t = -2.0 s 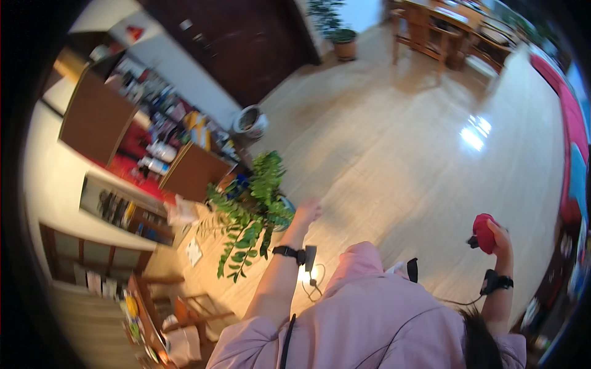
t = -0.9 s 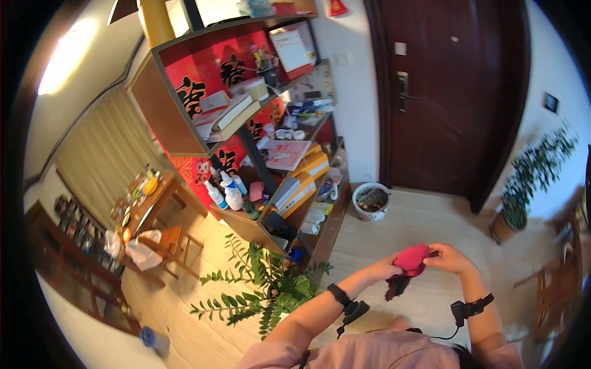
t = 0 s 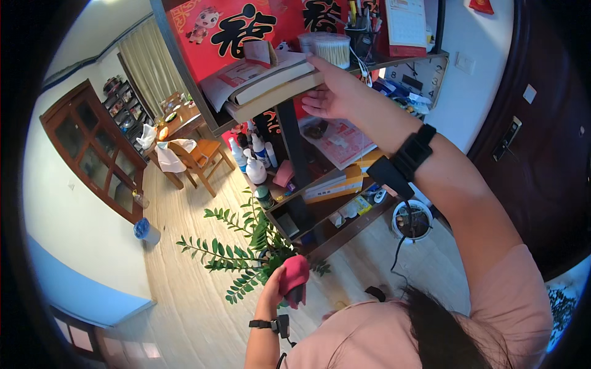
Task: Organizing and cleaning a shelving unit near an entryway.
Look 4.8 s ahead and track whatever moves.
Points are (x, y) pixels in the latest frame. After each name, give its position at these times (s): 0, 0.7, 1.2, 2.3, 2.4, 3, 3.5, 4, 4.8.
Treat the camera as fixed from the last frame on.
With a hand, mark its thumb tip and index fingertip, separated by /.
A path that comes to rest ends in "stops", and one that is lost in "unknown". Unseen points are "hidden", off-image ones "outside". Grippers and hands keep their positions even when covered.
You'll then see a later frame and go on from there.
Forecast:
pink and gray cleaning cloth: (294, 277) (291, 283) (295, 284) (374, 271) (402, 263) (398, 285) (384, 286) (367, 277) (338, 231)
stack of books and papers: (263, 81) (264, 82) (259, 84) (419, 181) (424, 191) (418, 226) (401, 249) (385, 250) (397, 239)
left hand: (284, 265)/(295, 265) (275, 277)/(286, 274) (282, 274)/(293, 272) (366, 249)/(369, 226) (390, 242)/(397, 217) (394, 258)/(393, 250) (393, 265)/(392, 259) (356, 252)/(372, 259) (332, 213)/(331, 220)
right hand: (307, 57)/(306, 84) (298, 61)/(296, 71) (289, 61)/(290, 68) (469, 177)/(449, 172) (465, 193)/(446, 188) (459, 231)/(442, 224) (423, 257)/(414, 250) (405, 256)/(398, 254) (412, 244)/(405, 248)

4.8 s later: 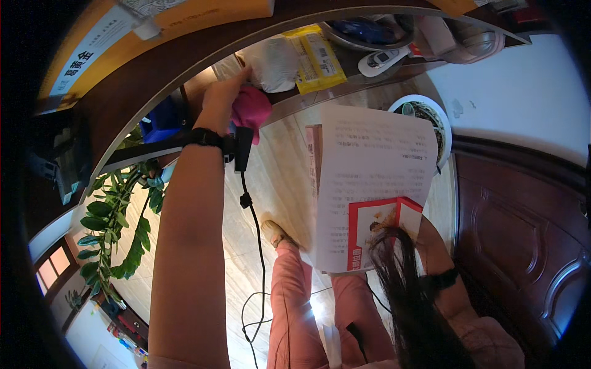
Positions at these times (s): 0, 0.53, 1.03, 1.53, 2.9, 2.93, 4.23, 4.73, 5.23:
pink and gray cleaning cloth: (251, 111) (239, 148) (253, 264) (265, 268) (218, 138) (218, 134) (204, 301) (128, 343) (144, 328)
stack of books and papers: (371, 189) (351, 180) (230, 152) (193, 128) (202, 97) (207, 89) (193, 129) stops
small clear plastic box with cards: (229, 68) (205, 108) (211, 235) (220, 246) (160, 116) (160, 112) hidden hidden hidden
left hand: (245, 68)/(244, 81) (229, 119)/(229, 125) (243, 241)/(243, 236) (253, 251)/(255, 245) (193, 95)/(197, 100) (197, 91)/(201, 96) (187, 298)/(203, 293) (102, 331)/(111, 325) (117, 319)/(123, 312)
right hand: (395, 225)/(379, 216) (387, 216)/(373, 196) (282, 160)/(281, 137) (239, 78)/(243, 78) (221, 107)/(220, 106) (224, 98)/(224, 94) (439, 177)/(435, 168) unknown

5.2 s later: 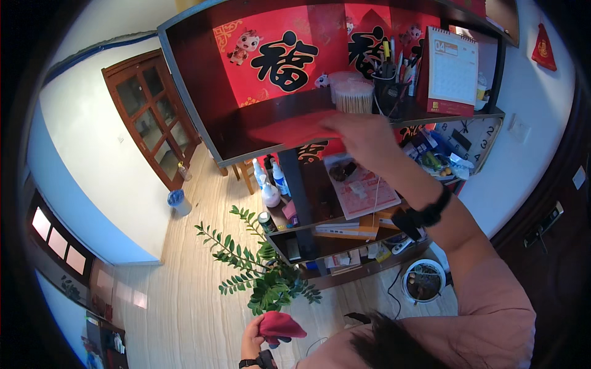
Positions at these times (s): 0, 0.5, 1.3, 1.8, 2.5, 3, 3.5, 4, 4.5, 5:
pink and gray cleaning cloth: (280, 327) outside (292, 353) (324, 279) (295, 104) (245, 135) (240, 109) (243, 146) (261, 119) (294, 99)
red square sheet: (297, 129) (400, 266) (357, 264) (352, 256) stops
left hand: (262, 316)/(270, 316) (251, 365)/(256, 362) (277, 346)/(290, 345) (313, 278)/(318, 270) (268, 241)/(269, 241) (219, 154)/(229, 143) (228, 156)/(231, 144) (225, 153)/(231, 144) (226, 153)/(232, 145) (231, 153)/(236, 144)
right hand: (343, 138)/(327, 127) (417, 257)/(413, 250) (361, 256)/(361, 254) (337, 278)/(330, 265) (307, 89)/(308, 69) (241, 144)/(243, 128) (238, 123)/(243, 120) (252, 153)/(250, 145) (257, 127)/(261, 120) (297, 102)/(299, 99)

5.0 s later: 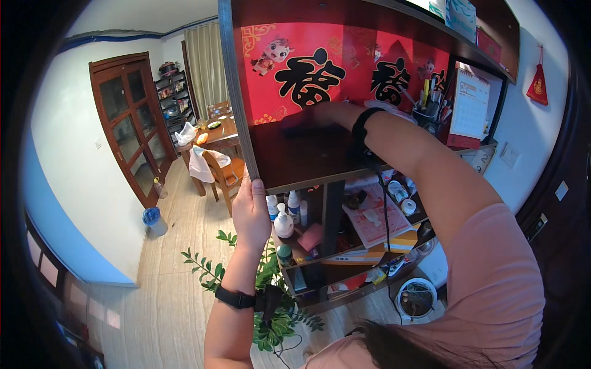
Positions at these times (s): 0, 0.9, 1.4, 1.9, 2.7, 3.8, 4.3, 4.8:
pink and gray cleaning cloth: (297, 124) (412, 206) (273, 111) (274, 129) (338, 162) (309, 233) (282, 276) (271, 290)
round tub of cotton swabs: (382, 132) (382, 132) (382, 132) (382, 132) (382, 132) (382, 132) (380, 140) (368, 136)
left hand: (251, 182)/(251, 171) (244, 182)/(242, 170) (247, 182)/(244, 169) (246, 183)/(241, 171) (239, 180)/(247, 184) (322, 239)/(291, 209) (288, 283)/(274, 266) (275, 292)/(262, 280)
right hand: (301, 127)/(301, 123) (397, 177)/(384, 180) (245, 114)/(249, 102) (276, 133)/(274, 125) (368, 182)/(363, 168) (321, 248)/(317, 217) (363, 141)/(364, 105) (359, 146)/(353, 115)

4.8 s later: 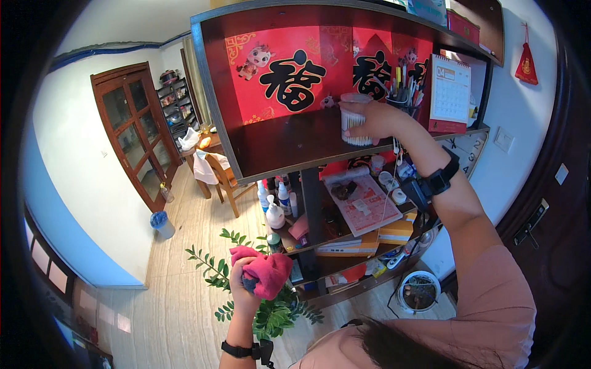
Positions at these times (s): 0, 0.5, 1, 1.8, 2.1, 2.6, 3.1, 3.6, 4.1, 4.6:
pink and gray cleaning cloth: (264, 271) (266, 273) (257, 271) (264, 275) (274, 270) (323, 199) (286, 121) (302, 120) (347, 112) (342, 135)
round tub of cotton swabs: (356, 125) (293, 127) (259, 146) stops
translucent plastic tub: (353, 107) (353, 107) (356, 112) (258, 120) stops
left hand: (269, 273)/(257, 261) (269, 276)/(257, 263) (262, 274)/(250, 262) (268, 278)/(256, 264) (278, 274)/(265, 259) (301, 233)/(276, 189) (235, 172)/(230, 160) (243, 171)/(234, 160) (246, 168)/(232, 152) (242, 168)/(233, 157)
right hand: (346, 135)/(342, 106) (286, 140)/(285, 106) (311, 96)/(330, 80) (243, 120)/(257, 117) (256, 100)/(264, 113) (325, 195)/(317, 176) (270, 116)/(276, 111) (302, 126)/(303, 124) (342, 122)/(347, 116) (351, 145)/(361, 143)

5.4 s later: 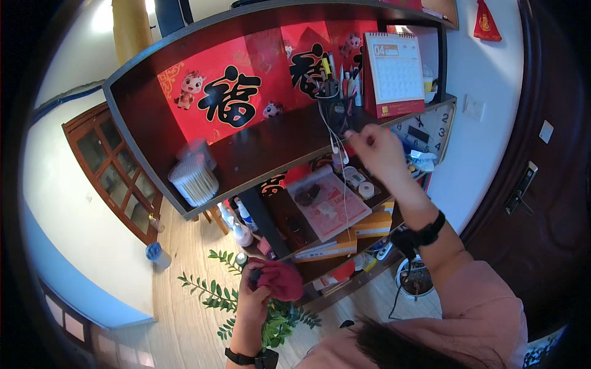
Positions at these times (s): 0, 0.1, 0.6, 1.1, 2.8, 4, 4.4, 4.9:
pink and gray cleaning cloth: (276, 280) (279, 285) (292, 289) (289, 287) (294, 311) (299, 322) (305, 328) (305, 316)
black mesh pen holder with pens: (337, 113) (337, 113) (341, 106) (339, 121) (281, 271) (301, 284) (323, 286) (309, 270)
white wired earphones: (337, 148) (337, 148) (339, 145) (324, 157) (310, 277) (307, 270) (319, 277) (293, 270)
left hand: (272, 287)/(264, 265) (264, 288)/(261, 272) (284, 265)/(290, 259) (282, 258)/(290, 252) (303, 284)/(286, 264) (313, 302)/(301, 277) (328, 306)/(316, 271) (314, 291)/(292, 264)
right hand: (344, 142)/(359, 150) (352, 140)/(366, 153) (335, 116)/(366, 93) (333, 118)/(347, 91) (340, 295)/(332, 289) (327, 245)/(323, 243) (307, 258)/(301, 248) (307, 242)/(290, 246)

